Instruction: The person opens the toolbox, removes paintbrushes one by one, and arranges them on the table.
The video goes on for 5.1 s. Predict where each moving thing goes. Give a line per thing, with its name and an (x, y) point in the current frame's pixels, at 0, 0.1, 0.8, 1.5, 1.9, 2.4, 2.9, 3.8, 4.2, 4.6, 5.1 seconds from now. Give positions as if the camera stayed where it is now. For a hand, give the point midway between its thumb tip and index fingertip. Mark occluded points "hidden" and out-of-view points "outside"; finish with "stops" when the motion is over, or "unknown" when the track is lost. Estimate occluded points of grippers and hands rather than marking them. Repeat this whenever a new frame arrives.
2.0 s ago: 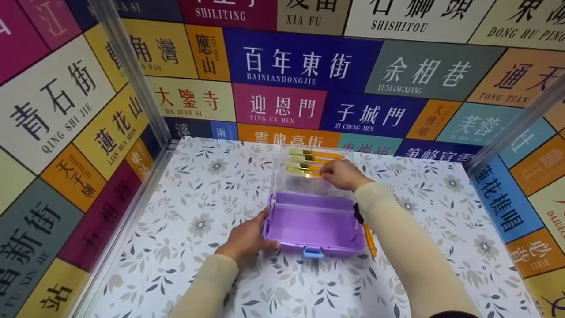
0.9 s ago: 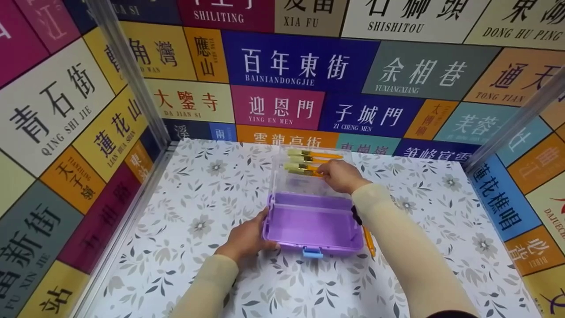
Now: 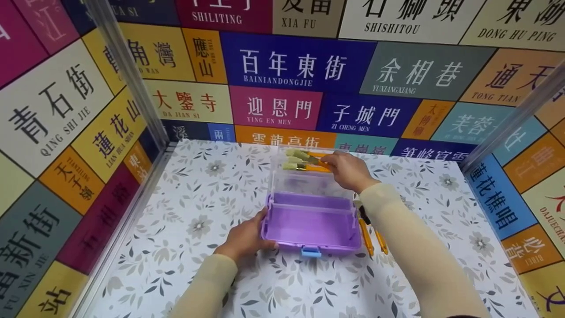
orange-handled paintbrush: (320, 160) (326, 161) (376, 189) (395, 217) (395, 230) (389, 228) stops
right hand: (331, 162) (337, 162) (384, 187) (401, 215) (401, 226) (395, 225) (395, 225) (401, 225) (405, 206) (386, 174) (339, 155)

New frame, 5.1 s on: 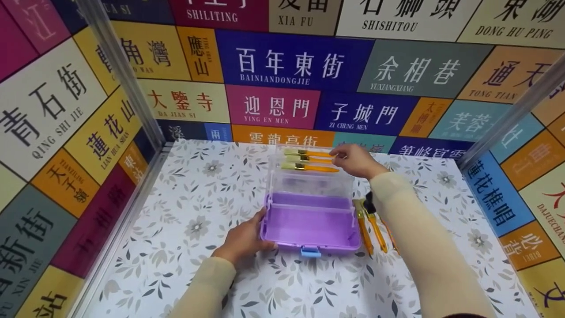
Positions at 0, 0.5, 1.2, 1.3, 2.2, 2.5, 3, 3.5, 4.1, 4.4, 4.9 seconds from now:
orange-handled paintbrush: (309, 167) (309, 167) (308, 169) (308, 170) (309, 175) (308, 174) (309, 173) (311, 163) (353, 176) (381, 198) (404, 225)
right hand: (337, 155) (321, 157) (316, 165) (317, 165) (318, 170) (317, 170) (317, 169) (320, 161) (362, 174) (388, 195) (410, 221)

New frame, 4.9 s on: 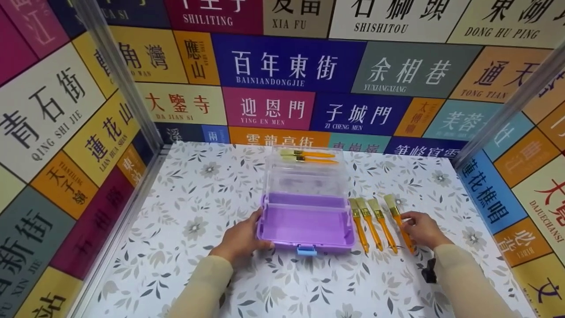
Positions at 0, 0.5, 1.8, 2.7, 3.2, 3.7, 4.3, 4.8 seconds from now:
right hand: (405, 219) (402, 222) (402, 222) (401, 189) (359, 152) (322, 147) (316, 151) (318, 157)

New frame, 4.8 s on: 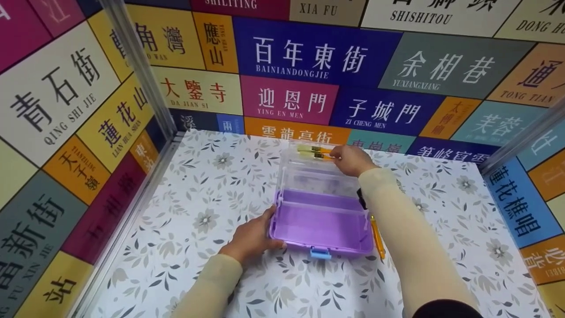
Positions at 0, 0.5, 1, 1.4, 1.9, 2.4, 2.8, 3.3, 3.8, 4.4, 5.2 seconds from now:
orange-handled paintbrush: (325, 156) (326, 156) (326, 155) (328, 154) (341, 150) (378, 171) (388, 193) (397, 212) (408, 223) (424, 230) (427, 233)
right hand: (337, 155) (338, 155) (338, 155) (341, 153) (356, 151) (390, 169) (398, 193) (406, 210) (417, 221) (431, 228) (434, 231)

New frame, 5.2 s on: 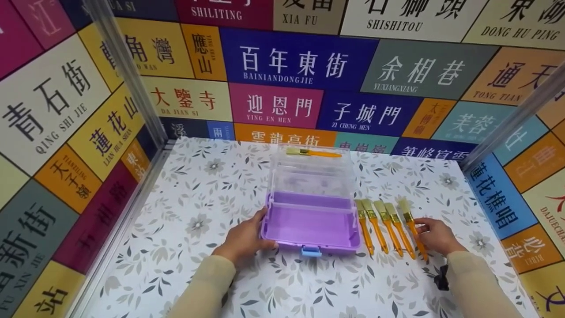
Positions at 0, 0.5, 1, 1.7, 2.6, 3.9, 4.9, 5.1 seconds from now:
right hand: (419, 226) (419, 226) (417, 226) (418, 225) (420, 226) (422, 203) (344, 152) (335, 147)

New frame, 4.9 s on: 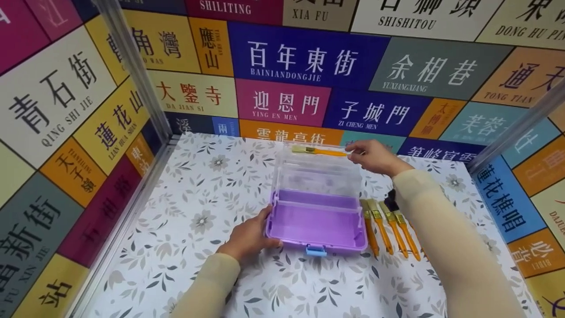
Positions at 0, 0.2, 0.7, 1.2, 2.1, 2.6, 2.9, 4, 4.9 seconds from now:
orange-handled paintbrush: (319, 151) (319, 151) (319, 151) (317, 151) (318, 157) (319, 156) (318, 157) (326, 148) (382, 191)
right hand: (352, 151) (342, 146) (329, 143) (325, 150) (331, 154) (330, 155) (329, 155) (339, 148) (393, 193)

